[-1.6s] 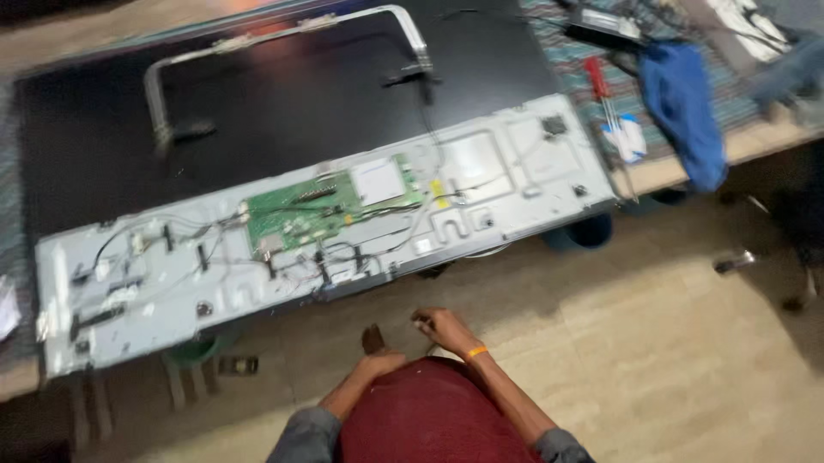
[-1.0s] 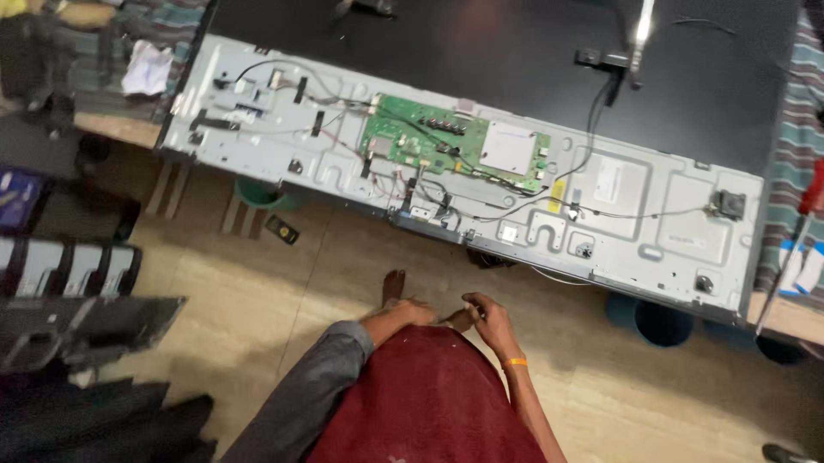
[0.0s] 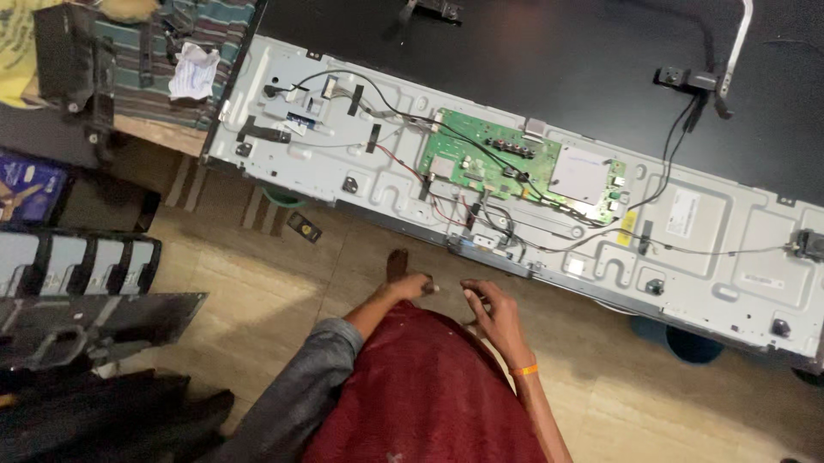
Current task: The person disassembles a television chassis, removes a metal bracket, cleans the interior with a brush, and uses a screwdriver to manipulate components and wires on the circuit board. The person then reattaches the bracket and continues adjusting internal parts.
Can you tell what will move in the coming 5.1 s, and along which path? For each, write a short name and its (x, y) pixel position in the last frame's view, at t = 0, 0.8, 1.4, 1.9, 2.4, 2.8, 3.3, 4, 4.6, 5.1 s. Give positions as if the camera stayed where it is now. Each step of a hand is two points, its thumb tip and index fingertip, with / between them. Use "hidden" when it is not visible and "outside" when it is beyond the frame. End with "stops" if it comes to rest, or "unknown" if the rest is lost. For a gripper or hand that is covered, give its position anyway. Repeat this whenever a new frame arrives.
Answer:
left hand: (438, 291)/(431, 287) (403, 203)/(430, 209) (422, 213)/(432, 207) (426, 210)/(430, 206) (427, 209)/(431, 205) (441, 211)/(444, 205) (442, 209)/(447, 206) (445, 219)/(450, 214) stops
right hand: (467, 290)/(464, 281) (410, 238)/(412, 231) (420, 223)/(433, 215) (434, 214)/(443, 211) (436, 218)/(443, 213) (444, 219)/(451, 212) (470, 229)/(475, 225) (469, 229)/(474, 226) (468, 231)/(471, 228) (452, 224)/(462, 225)

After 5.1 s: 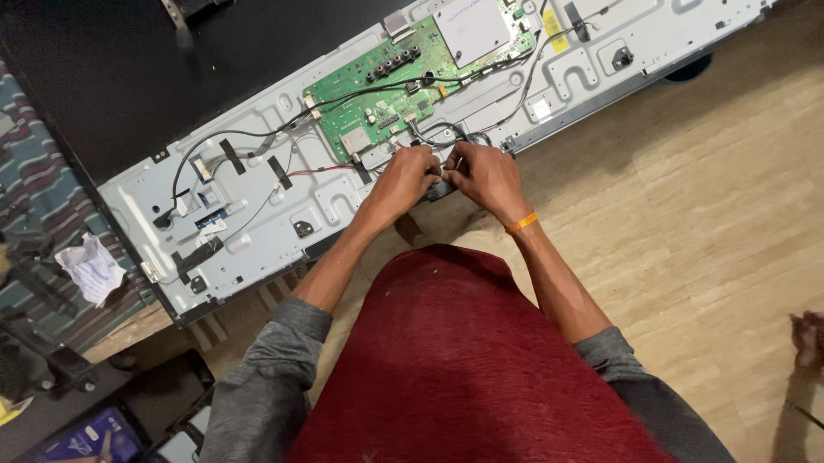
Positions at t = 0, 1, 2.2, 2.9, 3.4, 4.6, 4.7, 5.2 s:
grey metal mounting bracket: hidden hidden hidden outside outside (67, 419) (65, 429) outside
red-handled paintbrush: hidden hidden hidden (7, 255) (7, 255) (147, 354) (137, 338) (225, 413)
left hand: (435, 179)/(436, 171) (435, 181)/(435, 171) (286, 249)/(274, 246) (116, 304)/(115, 300) (14, 380)/(5, 385) (56, 431)/(72, 375) (56, 437)/(72, 382) outside/(102, 426)
right hand: (446, 173)/(455, 166) (456, 161)/(460, 153) (370, 228)/(367, 218) outside/(10, 241) outside (97, 386)/(92, 369) (110, 389)/(116, 371) outside

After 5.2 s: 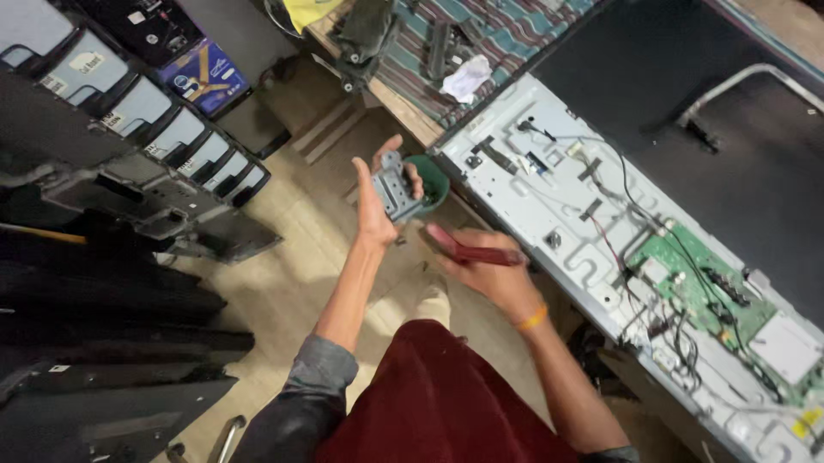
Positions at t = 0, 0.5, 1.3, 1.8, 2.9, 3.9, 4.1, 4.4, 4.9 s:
grey metal mounting bracket: (397, 188) (419, 253) (478, 259) (498, 267) (558, 275) (561, 276) (560, 274) (548, 287) (548, 287)
red-handled paintbrush: (457, 248) (507, 254) (605, 183) (590, 180) stops
left hand: (355, 155)/(401, 136) (386, 215)/(439, 204) (467, 212)/(501, 242) (531, 244)/(523, 269) (522, 299)/(562, 250) (525, 293)/(567, 245) (521, 293)/(563, 244) (530, 267)/(551, 226) (471, 105)/(475, 91)
right hand: (431, 251)/(429, 230) (476, 278)/(473, 254) (604, 182)/(608, 184) (525, 281)/(537, 264) (541, 302)/(565, 288) (548, 301)/(568, 291) (553, 299)/(571, 289) (560, 296)/(564, 293) (557, 241)/(576, 242)

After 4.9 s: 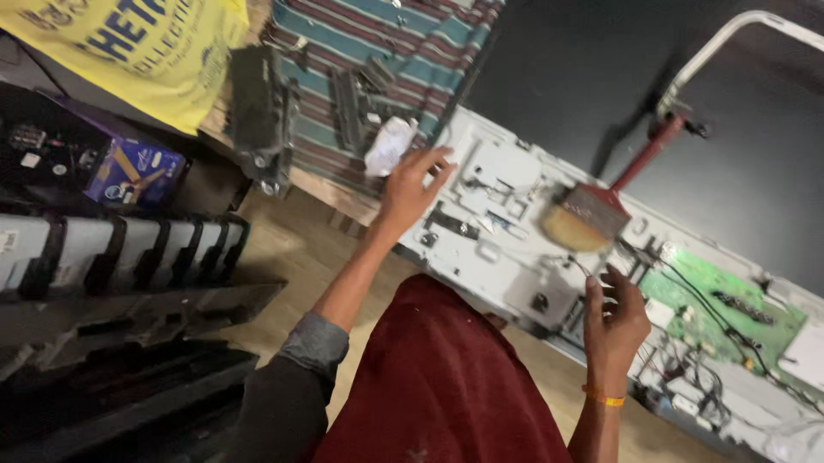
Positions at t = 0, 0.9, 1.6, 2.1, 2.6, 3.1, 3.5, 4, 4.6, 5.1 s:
grey metal mounting bracket: hidden outside (641, 293) outside outside outside outside outside outside outside
red-handled paintbrush: (601, 203) (616, 271) outside outside outside outside outside outside outside outside
left hand: (453, 168)/(452, 150) outside (723, 430)/(730, 456) outside outside outside outside outside outside outside
right hand: (592, 282)/(611, 272) (615, 291)/(608, 282) outside outside outside outside outside outside outside outside

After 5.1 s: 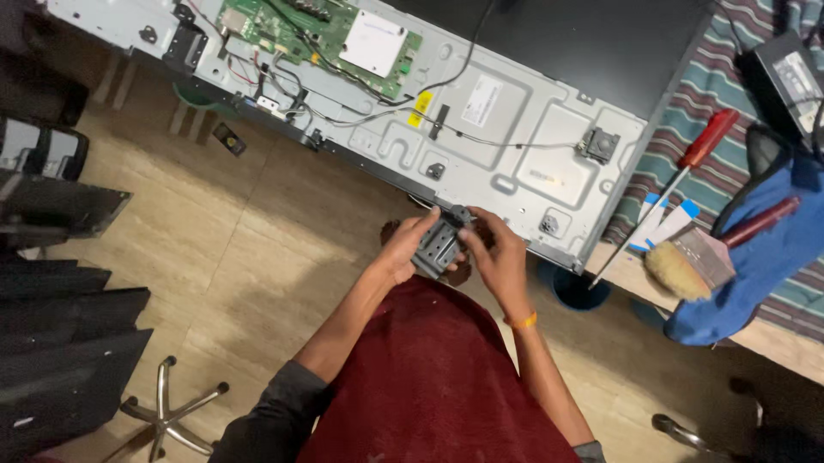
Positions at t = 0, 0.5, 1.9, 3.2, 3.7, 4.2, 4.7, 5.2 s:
grey metal mounting bracket: (442, 243) (406, 112) (393, 104) (466, 181) (466, 181) hidden hidden hidden
left hand: (432, 203)/(458, 221) (374, 136)/(369, 135) (386, 137)/(389, 107) (357, 125)/(350, 102) outside outside outside outside
right hand: (460, 235)/(471, 206) (412, 94)/(415, 69) (439, 107)/(441, 98) (385, 84)/(385, 74) (256, 63)/(251, 51) (162, 29)/(156, 16) outside outside

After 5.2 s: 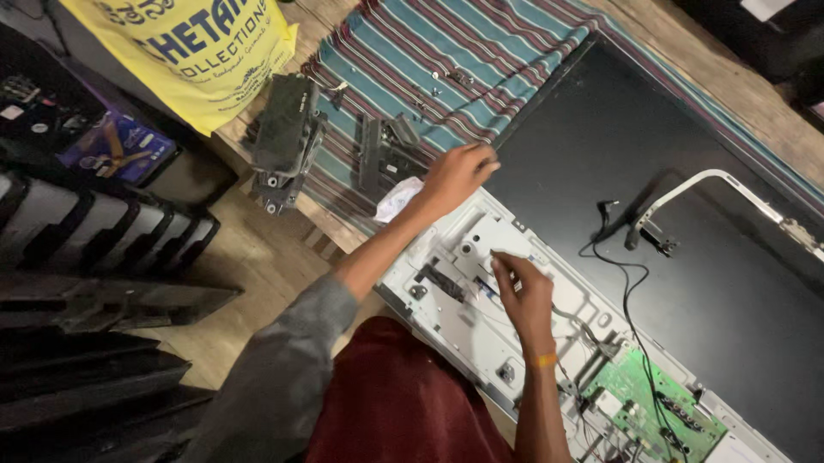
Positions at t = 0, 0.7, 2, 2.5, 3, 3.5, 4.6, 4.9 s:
crumpled white paper: (398, 198) (398, 198) (398, 198) (398, 198) (398, 198) (398, 198) (395, 165) (361, 138)
short black plastic cover: (403, 130) (420, 127) (440, 92) stops
left hand: (493, 169)/(486, 165) (373, 177)/(360, 156) (377, 126)/(375, 121) (365, 88)/(364, 75) (400, 130)/(416, 138) (371, 162)/(364, 173) (376, 189)/(372, 183) (404, 205)/(417, 209)
right hand: (494, 264)/(495, 256) (430, 140)/(440, 132) (448, 99)/(452, 98) (488, 99)/(488, 95) (436, 145)/(436, 131) (485, 104)/(488, 93) (436, 205)/(439, 203) (434, 231)/(435, 216)

